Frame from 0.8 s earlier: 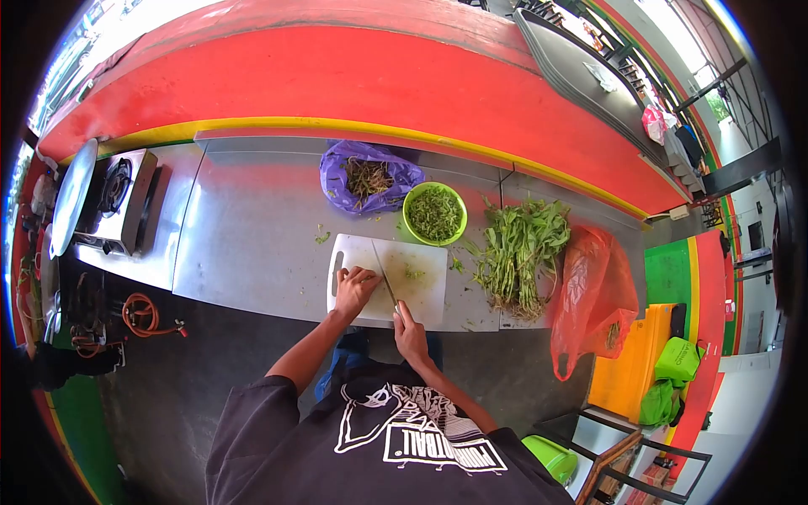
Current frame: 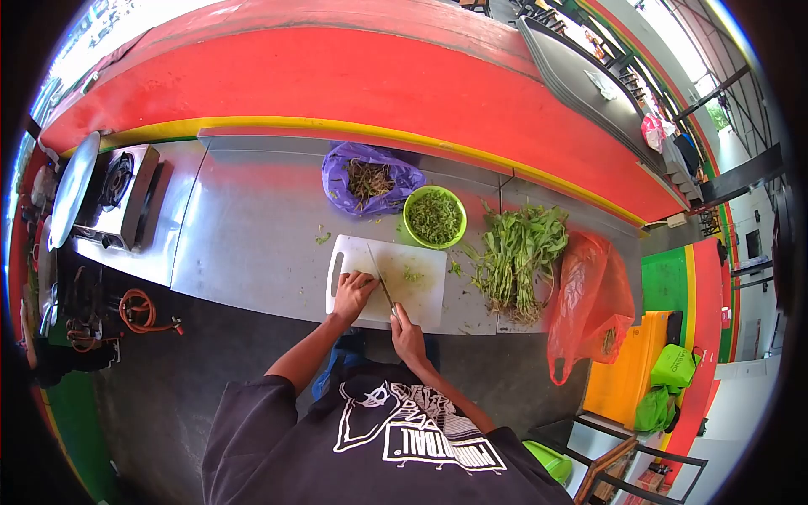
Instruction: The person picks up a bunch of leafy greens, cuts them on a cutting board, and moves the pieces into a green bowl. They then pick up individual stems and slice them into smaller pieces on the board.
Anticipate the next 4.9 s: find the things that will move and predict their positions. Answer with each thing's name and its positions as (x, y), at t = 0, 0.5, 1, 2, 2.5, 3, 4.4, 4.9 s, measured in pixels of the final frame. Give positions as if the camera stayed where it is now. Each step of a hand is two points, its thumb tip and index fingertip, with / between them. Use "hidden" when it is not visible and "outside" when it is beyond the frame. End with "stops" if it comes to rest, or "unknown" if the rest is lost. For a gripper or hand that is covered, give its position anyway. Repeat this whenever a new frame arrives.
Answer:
right hand: (392, 313)/(396, 300) (391, 309)/(396, 294) (385, 301)/(391, 288) (389, 315)/(394, 301) (388, 313)/(393, 299) (386, 305)/(391, 291) (391, 330)/(394, 306) (385, 314)/(384, 290)

